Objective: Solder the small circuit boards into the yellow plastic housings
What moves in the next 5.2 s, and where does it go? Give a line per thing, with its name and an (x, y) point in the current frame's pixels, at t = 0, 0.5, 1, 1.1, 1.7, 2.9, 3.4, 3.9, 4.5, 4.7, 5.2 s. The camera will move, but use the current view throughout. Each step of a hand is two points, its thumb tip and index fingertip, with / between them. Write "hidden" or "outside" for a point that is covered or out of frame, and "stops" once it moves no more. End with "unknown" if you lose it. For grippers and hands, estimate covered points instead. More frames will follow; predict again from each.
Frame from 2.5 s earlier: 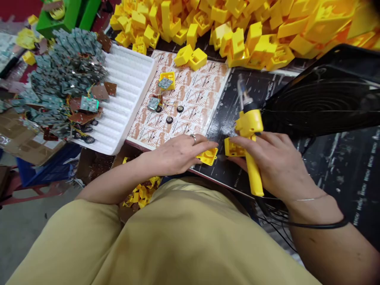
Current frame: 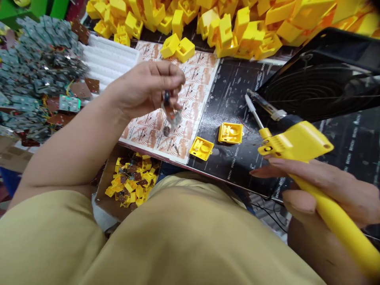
yellow soldering gun: (295, 146) (271, 167) (252, 184) (245, 182) (259, 185) hidden hidden hidden (220, 125) (223, 125) (224, 123)
small wired circuit board: (173, 119) hidden hidden hidden hidden (181, 136) (179, 138) (178, 135) (181, 151) (181, 151) hidden
small wired circuit board: hidden hidden hidden hidden hidden (166, 126) (168, 124) (170, 122) (170, 136) (169, 138) (177, 132)
left hand: (189, 79)/(174, 85) (189, 141)/(191, 144) (188, 145)/(189, 149) (188, 145)/(189, 149) (191, 144)/(189, 147) (175, 147)/(181, 146) (187, 125)/(187, 123) (175, 140)/(172, 139) (167, 144)/(165, 148) (168, 138)/(173, 131) (192, 139)/(191, 139)

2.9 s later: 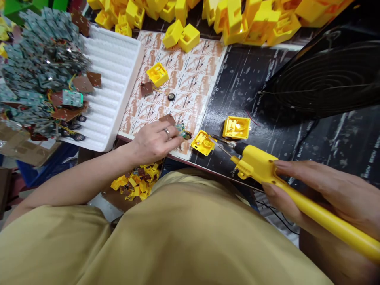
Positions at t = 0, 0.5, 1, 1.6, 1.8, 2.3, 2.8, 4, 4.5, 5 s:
yellow soldering gun: hidden hidden hidden (224, 119) (227, 119) (228, 116) (249, 102) (226, 124) (241, 149) (258, 178)
yellow plastic housing: (204, 143) (204, 143) (204, 143) (208, 142) (209, 142) (208, 142) (217, 131) (210, 145) stops
small wired circuit board: (183, 131) (181, 133) (180, 130) (183, 146) (183, 146) hidden hidden (196, 154) (196, 147) (197, 147)
small wired circuit board: (167, 120) (170, 119) (172, 117) (172, 131) (171, 133) (177, 126) hidden (167, 83) stops
left hand: (177, 142)/(183, 141) (189, 120)/(190, 117) (176, 136)/(174, 134) (169, 140)/(167, 143) (170, 133)/(175, 126) (192, 133)/(192, 133) (192, 152)/(196, 166) (197, 146)/(197, 148) (197, 135)/(199, 138) (201, 133)/(200, 134)

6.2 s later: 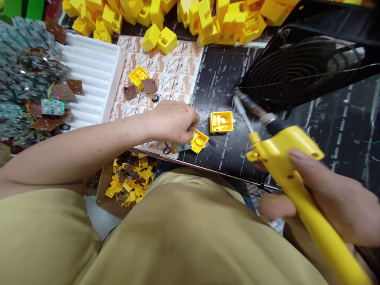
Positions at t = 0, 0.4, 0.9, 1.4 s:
yellow soldering gun: hidden (271, 127) (239, 97) (232, 111)
yellow plastic housing: (221, 121) (221, 121) (226, 122) (211, 136)
left hand: (187, 133)/(187, 134) (192, 153)/(208, 137) (148, 104)/(158, 104) (167, 94)/(172, 96)

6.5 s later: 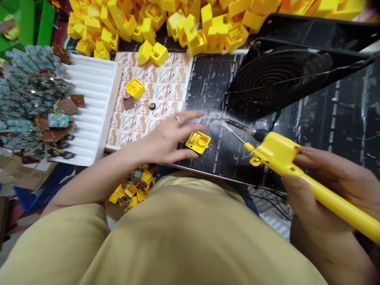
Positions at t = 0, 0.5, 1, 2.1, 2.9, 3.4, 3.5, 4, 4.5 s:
yellow soldering gun: hidden hidden (261, 140) (221, 126) (236, 154) (247, 173) (244, 172) (265, 177) (248, 174)
yellow plastic housing: (135, 88) (128, 90) (192, 130) (196, 149) (203, 145) stops
small wired circuit board: (129, 103) (129, 103) (129, 103) (165, 136) hidden hidden hidden hidden hidden
left hand: (200, 150)/(206, 129) (138, 114)/(140, 99) (207, 145)/(197, 119) (171, 135)/(176, 133) (187, 138)/(185, 141) (190, 138)/(190, 138) (191, 138)/(190, 138) (193, 137)/(191, 137) (194, 137)/(191, 137)

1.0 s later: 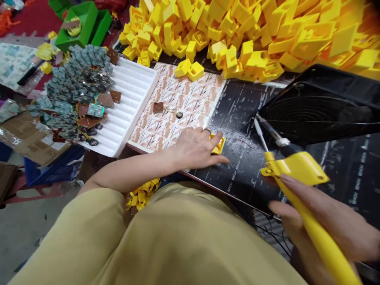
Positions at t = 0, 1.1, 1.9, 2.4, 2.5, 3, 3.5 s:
yellow soldering gun: (294, 171) (249, 148) (261, 177) (271, 199) (267, 197) (289, 207) (270, 200)
yellow plastic housing: (217, 144) (219, 163) (224, 161) stops
small wired circuit board: (158, 107) (189, 144) hidden hidden hidden hidden hidden
left hand: (227, 162)/(221, 135) (194, 144)/(198, 143) (209, 151)/(206, 152) (211, 151)/(210, 151) (212, 151)/(209, 150) (214, 151)/(210, 150) (216, 151)/(211, 150)
right hand: (265, 193)/(283, 178) (219, 174)/(223, 157) unknown

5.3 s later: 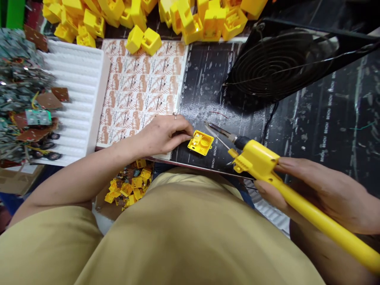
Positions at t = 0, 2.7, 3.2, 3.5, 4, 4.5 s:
yellow soldering gun: (258, 161) (285, 156) (267, 145) (274, 130) (262, 128) (285, 134)
yellow plastic housing: (201, 143) (201, 143) (135, 173) hidden hidden hidden
yellow plastic housing: hidden hidden hidden hidden (186, 47) (202, 135)
left hand: (189, 135)/(191, 137) (190, 133)/(201, 125) (147, 181)/(161, 164) (176, 82)/(178, 65) (192, 44)/(186, 42) (194, 141)/(194, 116)
right hand: (256, 180)/(266, 163) (277, 181)/(297, 163) (268, 159)/(287, 147) (266, 151)/(297, 133) (259, 141)/(279, 129) (255, 161)/(299, 133)

